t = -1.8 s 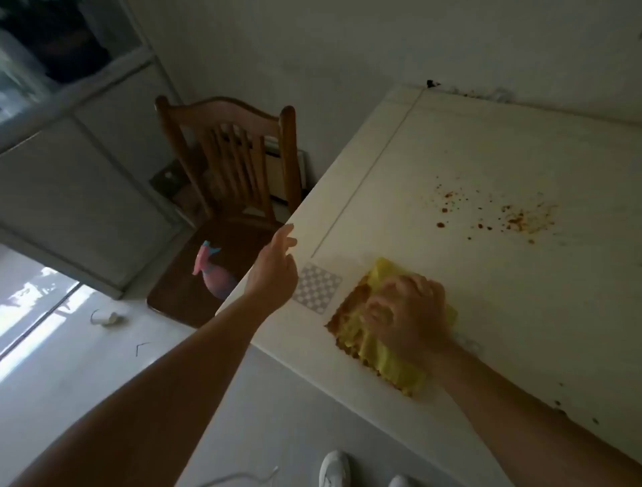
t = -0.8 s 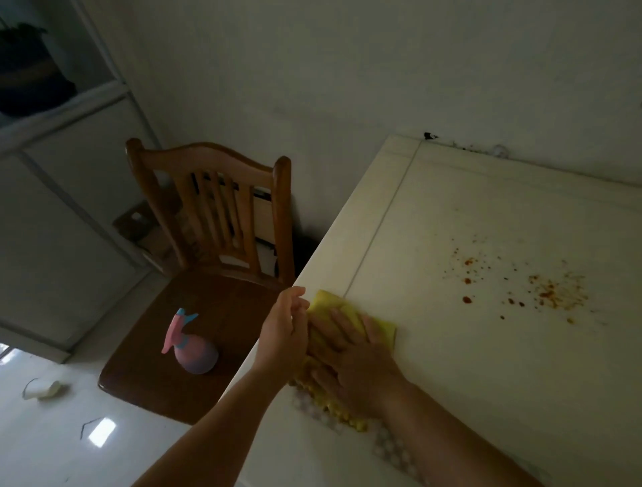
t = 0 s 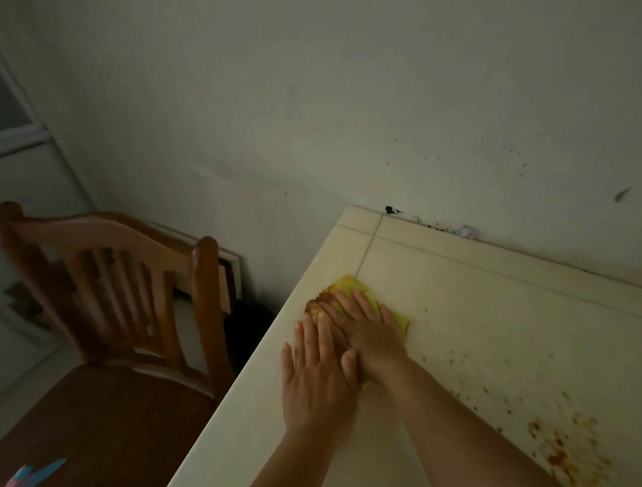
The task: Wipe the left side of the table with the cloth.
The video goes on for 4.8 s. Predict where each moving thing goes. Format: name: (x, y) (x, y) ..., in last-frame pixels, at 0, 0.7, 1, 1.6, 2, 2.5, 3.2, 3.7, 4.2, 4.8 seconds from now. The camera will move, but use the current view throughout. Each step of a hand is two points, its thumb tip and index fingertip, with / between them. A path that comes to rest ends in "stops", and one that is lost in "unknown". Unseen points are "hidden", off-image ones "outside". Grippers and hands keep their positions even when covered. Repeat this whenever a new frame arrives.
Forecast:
yellow cloth with brown edge: (356, 323) (435, 273) (532, 302) (441, 342) (444, 483) outside outside (537, 435) (536, 313) outside
left hand: (347, 357)/(314, 309) (374, 324)/(355, 290) (372, 326)/(353, 293) (353, 323)/(349, 298) (353, 368)/(357, 347) outside outside (459, 410)/(430, 365) (509, 373)/(465, 327) (511, 377)/(463, 330)
right hand: (326, 325)/(320, 297) (416, 259)/(427, 244) (499, 282)/(514, 270) (419, 337)/(406, 308) outside/(380, 437) outside outside (511, 427)/(484, 384) (513, 301)/(513, 278) outside

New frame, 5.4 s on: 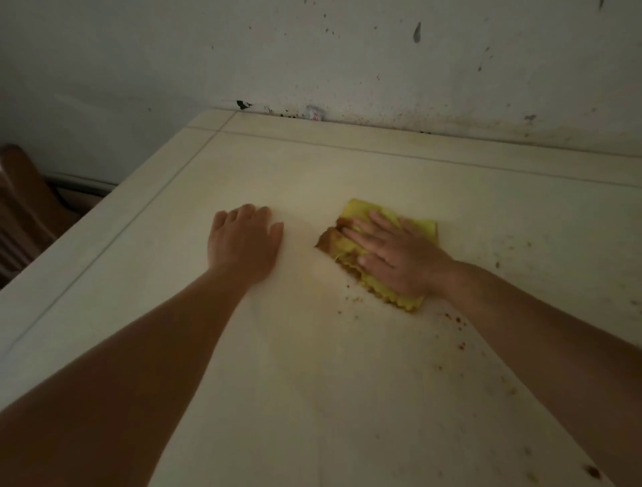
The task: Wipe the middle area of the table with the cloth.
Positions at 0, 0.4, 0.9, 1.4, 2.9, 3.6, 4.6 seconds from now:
yellow cloth with brown edge: (381, 252) (355, 412) outside outside (579, 198) (603, 283) outside
left hand: (279, 222)/(267, 216) (263, 276)/(260, 256) (249, 449)/(260, 403) outside/(324, 436) (436, 247)/(418, 223) (425, 249)/(416, 227) outside/(540, 460)
right hand: (357, 253)/(343, 223) (330, 434)/(294, 367) outside outside (556, 182)/(555, 164) (589, 283)/(545, 255) outside

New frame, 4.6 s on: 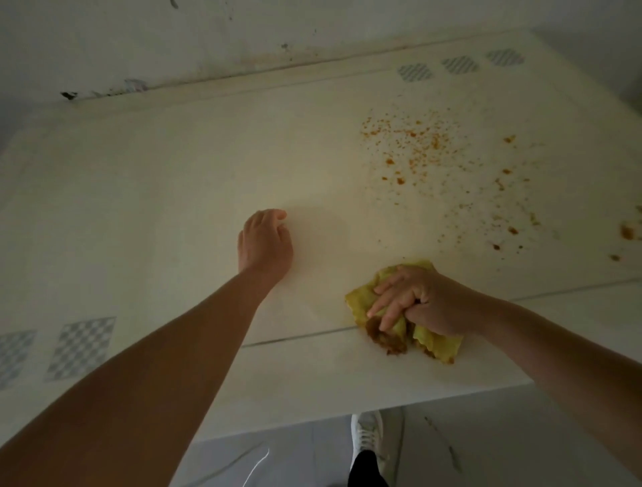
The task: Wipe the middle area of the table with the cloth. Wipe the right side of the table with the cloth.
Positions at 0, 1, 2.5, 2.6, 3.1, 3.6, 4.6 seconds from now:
yellow cloth with brown edge: (406, 308) (377, 132) (440, 133) (444, 153) (517, 257) (625, 281) (483, 110)
left hand: (278, 229)/(284, 216) (328, 137)/(316, 120) (343, 135)/(335, 137) (345, 140)/(338, 145) (409, 198)/(399, 191) (457, 209)/(442, 192) (444, 111)/(431, 103)
right hand: (407, 313)/(376, 325) (367, 126)/(347, 125) (425, 136)/(406, 123) (431, 157)/(409, 144) (511, 268)/(475, 260) (609, 288)/(576, 279) (473, 105)/(455, 99)

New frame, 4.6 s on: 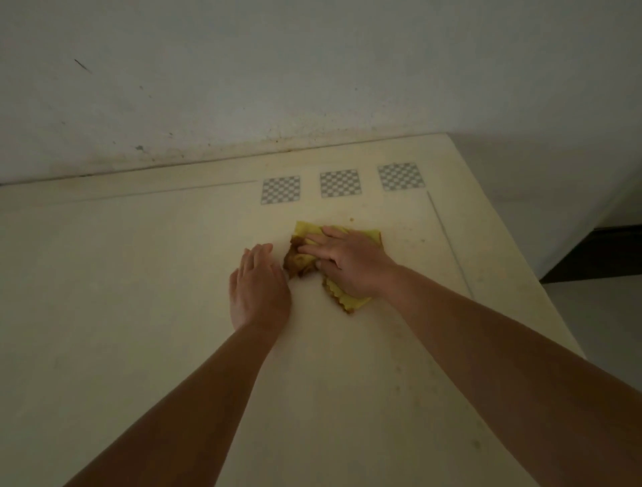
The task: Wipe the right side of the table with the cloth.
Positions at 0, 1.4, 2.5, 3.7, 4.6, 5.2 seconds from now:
yellow cloth with brown edge: (335, 261) (431, 233) outside (483, 250) (462, 196) (404, 355)
left hand: (271, 264)/(267, 245) (308, 234)/(309, 233) outside/(372, 460) (381, 250)/(375, 238) (381, 243)/(376, 226) (301, 324)/(319, 292)
right hand: (316, 257)/(298, 242) (410, 240)/(389, 222) outside (467, 244)/(451, 231) (457, 180)/(476, 168) (374, 352)/(352, 323)

